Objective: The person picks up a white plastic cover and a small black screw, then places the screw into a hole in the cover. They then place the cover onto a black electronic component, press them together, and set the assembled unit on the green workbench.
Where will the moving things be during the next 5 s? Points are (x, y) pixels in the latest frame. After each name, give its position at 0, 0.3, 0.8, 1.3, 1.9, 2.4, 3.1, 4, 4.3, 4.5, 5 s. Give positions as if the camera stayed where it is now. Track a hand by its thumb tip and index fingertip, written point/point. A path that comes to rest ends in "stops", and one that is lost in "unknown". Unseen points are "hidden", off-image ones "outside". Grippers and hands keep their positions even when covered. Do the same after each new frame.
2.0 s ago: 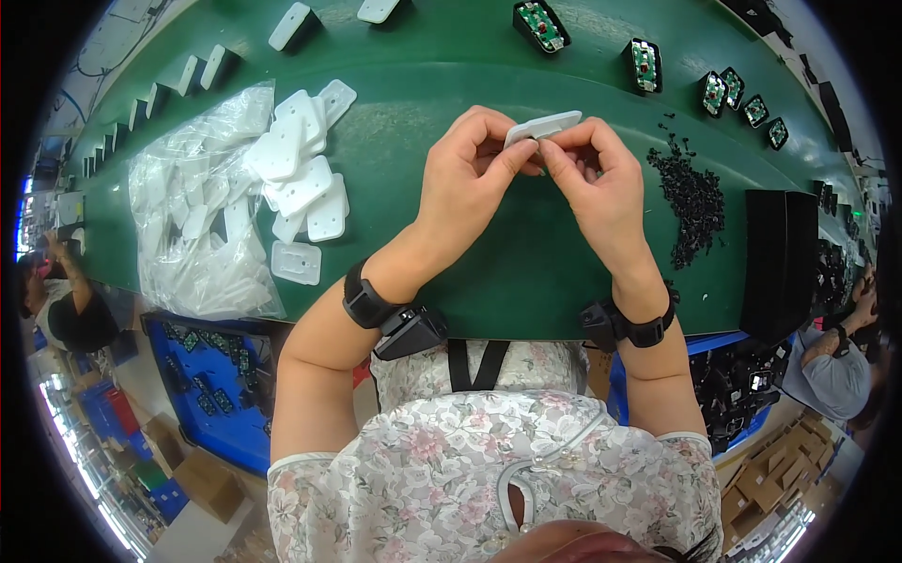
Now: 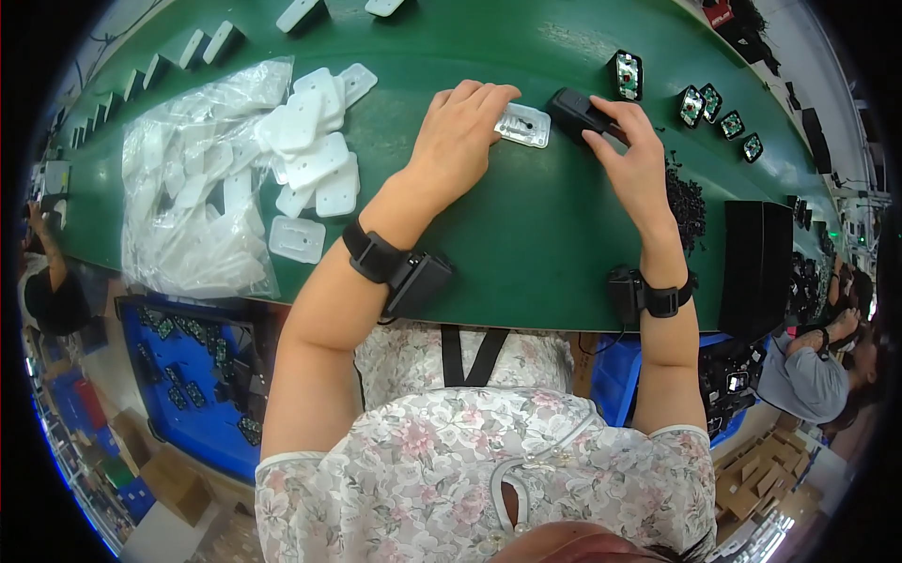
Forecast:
white plastic cover: (521, 125) (502, 142) (514, 131) (526, 119) (542, 132) (545, 133) outside outside stops
black housing with circuit board: (581, 114) (518, 125) (517, 128) (525, 105) (542, 109) (548, 110) (476, 10) (443, 14) stops
white plastic cover: (297, 121) (297, 121) (297, 121) (297, 121) (297, 121) (297, 121) hidden (302, 113) (309, 107) (306, 111) (522, 127)
small black screw: hidden hidden hidden hidden hidden hidden hidden hidden (632, 117) (614, 108) (543, 122)
left hand: (488, 126)/(512, 92) (472, 127)/(511, 91) (472, 140)/(516, 106) (516, 118)/(507, 87) (534, 122)/(524, 115) (525, 127)/(521, 113) outside/(448, 17) (328, 117)/(284, 110) (334, 99)/(293, 101) (301, 97)/(292, 95) (506, 125)/(526, 104)
right hand: (589, 133)/(593, 98) (544, 141)/(535, 101) (552, 140)/(527, 107) (547, 111)/(535, 80) (575, 117)/(556, 99) (551, 130)/(551, 101) (641, 144)/(646, 139) (644, 134)/(648, 133) (631, 120)/(637, 119) (618, 110)/(618, 110) (559, 127)/(555, 118)

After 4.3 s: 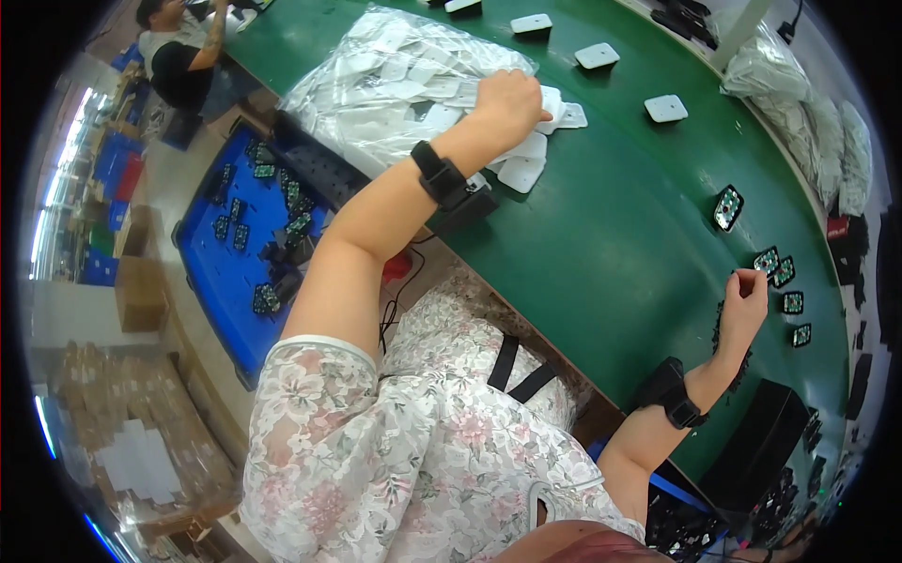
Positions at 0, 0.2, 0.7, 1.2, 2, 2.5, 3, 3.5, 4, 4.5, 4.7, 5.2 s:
white plastic cover: (540, 107) (539, 108) (677, 219) (682, 222) (685, 229) (688, 232) (688, 243) (648, 205) (654, 218) (651, 222) (655, 223) (663, 224)
black housing with circuit board: (727, 208) (727, 208) (727, 208) (727, 208) (727, 208) (727, 208) (727, 208) (727, 208) (722, 205) (673, 218) (657, 220) (659, 222)
small black screw: (737, 272) (730, 255) (685, 229) (668, 235) (671, 232) (670, 239) (656, 218) (644, 201) (650, 224) hidden hidden hidden
left hand: (550, 117)/(521, 95) (532, 96)/(526, 90) (660, 216)/(681, 211) (660, 232)/(672, 228) (658, 234)/(663, 228) (667, 240)/(662, 237) (672, 244)/(673, 242) (638, 185)/(645, 177) (637, 235)/(656, 197) (634, 204)/(670, 193) (616, 200)/(657, 205) (610, 210)/(654, 210)
right hand: (735, 274)/(740, 275) (732, 258)/(732, 258) (694, 239)/(693, 232) (674, 242)/(675, 241) (681, 244)/(689, 248) (675, 245)/(673, 244) (676, 253)/(685, 252) (708, 211)/(717, 210) (724, 206)/(738, 195) (670, 251)/(685, 221) (657, 248)/(670, 219) (664, 251)/(670, 219)

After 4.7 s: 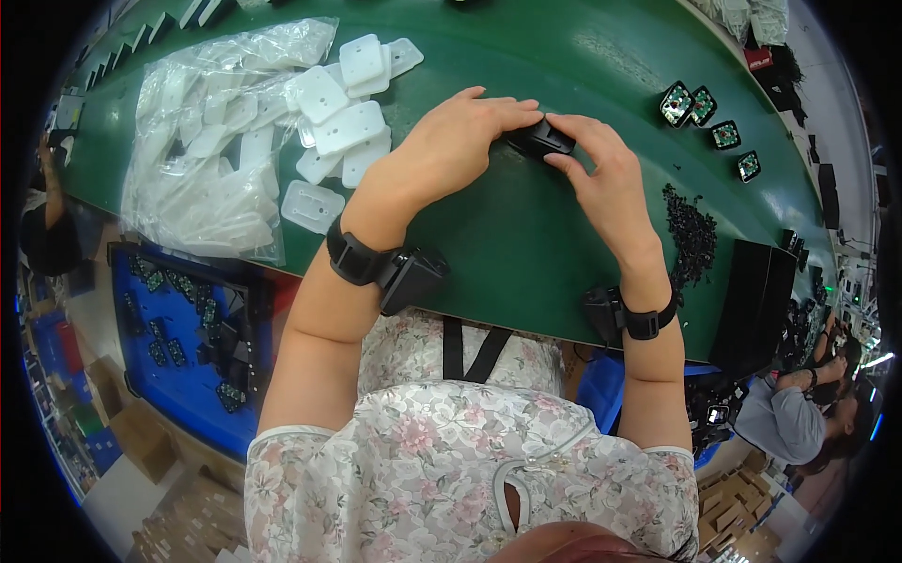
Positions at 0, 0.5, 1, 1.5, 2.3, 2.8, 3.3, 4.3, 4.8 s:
white plastic cover: (540, 139) (553, 135) (565, 132) (571, 95) (522, 8) stops
black housing with circuit board: (540, 138) (542, 134) (562, 110) (550, 117) (524, 22) stops
white plastic cover: (362, 61) (362, 61) (362, 61) (362, 61) (362, 61) hidden hidden (575, 154) (589, 140)
small black screw: hidden hidden hidden hidden hidden hidden (608, 130) (582, 152) (584, 149)
left hand: (484, 124)/(536, 108) (482, 138)/(536, 115) (551, 124)/(545, 105) (544, 89)/(534, 84) (559, 68)/(536, 45) (407, 26)/(358, 38) (393, 33)/(391, 28) (566, 153)/(574, 145) (565, 140)/(569, 132)
right hand: (556, 155)/(559, 119) (565, 154)/(558, 118) (570, 131)/(578, 96) (657, 138)/(660, 125) (686, 181)/(696, 183) (652, 146)/(650, 131) (616, 139)/(612, 136) (592, 159)/(588, 157) (595, 160)/(600, 160)

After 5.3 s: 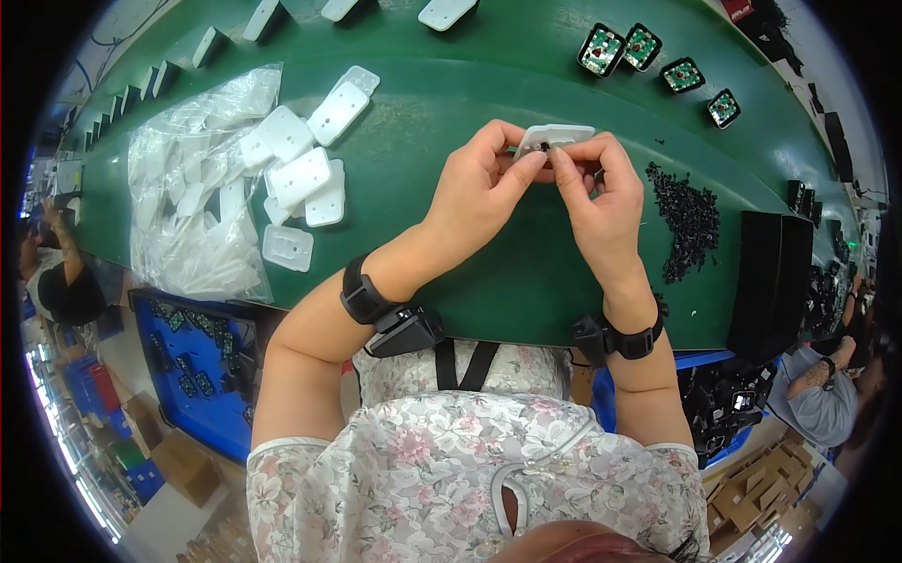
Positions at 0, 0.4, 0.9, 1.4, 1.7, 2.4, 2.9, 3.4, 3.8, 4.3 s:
white plastic cover: (555, 138) (554, 142) (552, 154) (535, 142) (485, 148) (516, 157) (496, 174) (514, 150) (529, 129) (538, 143)
black housing with circuit board: (600, 49) (600, 49) (600, 49) (600, 49) (576, 46) (579, 121) (512, 149) (507, 155) (527, 100) (538, 120)
small black screw: (544, 146) (542, 148) (533, 140) (524, 133) (483, 137) (506, 150) hidden hidden hidden hidden
left hand: (536, 155)/(534, 148) (534, 157)/(531, 150) (539, 156)/(538, 150) (502, 124)/(513, 124) (478, 111)/(476, 103) (477, 161)/(508, 126) (451, 159)/(496, 124) (455, 176)/(491, 137) (519, 119)/(509, 103) (517, 126)/(513, 118)
right hand: (556, 155)/(566, 159) (553, 155)/(565, 159) (551, 167)/(570, 155) (541, 149)/(554, 135) (560, 26)/(592, 14) (586, 136)/(599, 109) (537, 159)/(528, 121) (535, 164)/(515, 129) (566, 103)/(536, 89) (553, 133)/(544, 107)

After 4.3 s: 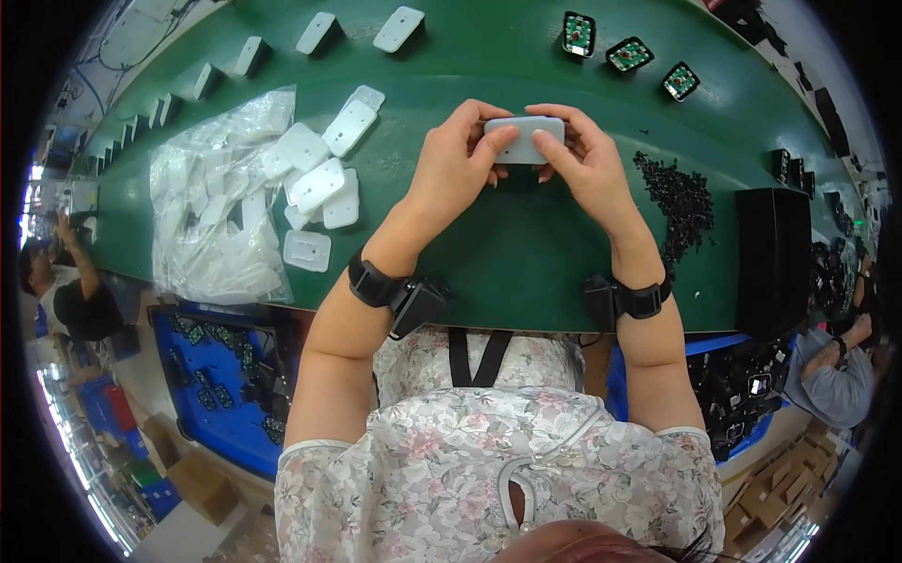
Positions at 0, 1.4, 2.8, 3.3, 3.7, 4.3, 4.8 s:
white plastic cover: (524, 139) (433, 27) stops
black housing with circuit board: (524, 121) (444, 39) stops
white plastic cover: (350, 127) (345, 126) (536, 134) (517, 131) (522, 136) (530, 128) (533, 134)
left hand: (507, 129)/(504, 123) (369, 99)/(334, 92) (522, 151)/(544, 136) (494, 131)/(502, 108) (499, 140)/(518, 120) (529, 159)/(536, 149) (523, 148)/(525, 127)
right hand: (538, 131)/(530, 110) (633, 143)/(644, 139) (556, 147)/(551, 119) (659, 156)/(669, 152) (636, 159)/(645, 154) (553, 148)/(551, 132) (553, 148)/(559, 149)

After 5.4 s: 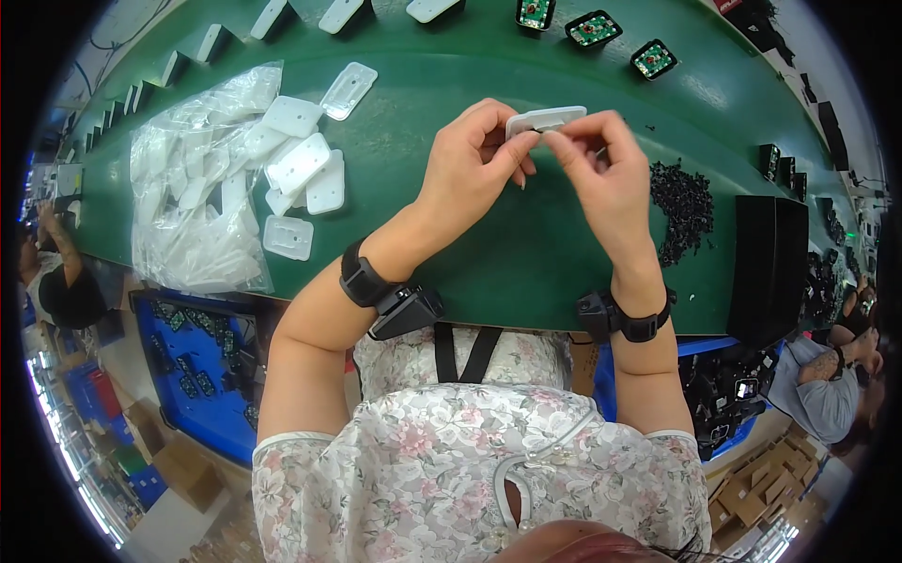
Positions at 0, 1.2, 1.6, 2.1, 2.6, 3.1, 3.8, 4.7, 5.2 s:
white plastic cover: (545, 120) (474, 130) (461, 126) (461, 126) (461, 126) (475, 127) (504, 148) (523, 120) (489, 65)
black housing with circuit board: (534, 11) (535, 8) (498, 27) (514, 107) (548, 152) (580, 96) (507, 132) (522, 95) (489, 95)
small black screw: (538, 131) (488, 121) hidden hidden hidden (474, 117) hidden hidden hidden
left hand: (530, 136)/(527, 135) (474, 93)/(469, 84) (501, 77)/(463, 16) (506, 97)/(518, 56) (533, 143)/(562, 103) (502, 126)/(444, 93) (459, 128)/(510, 99) (503, 114)/(500, 95) (474, 65)/(466, 65)
right hand: (552, 142)/(564, 134) outside (528, 12)/(523, 23) (553, 111)/(552, 91) (558, 148)/(556, 77) (588, 105)/(583, 68) (536, 137)/(527, 102) (536, 118)/(534, 86) (635, 104)/(639, 82)

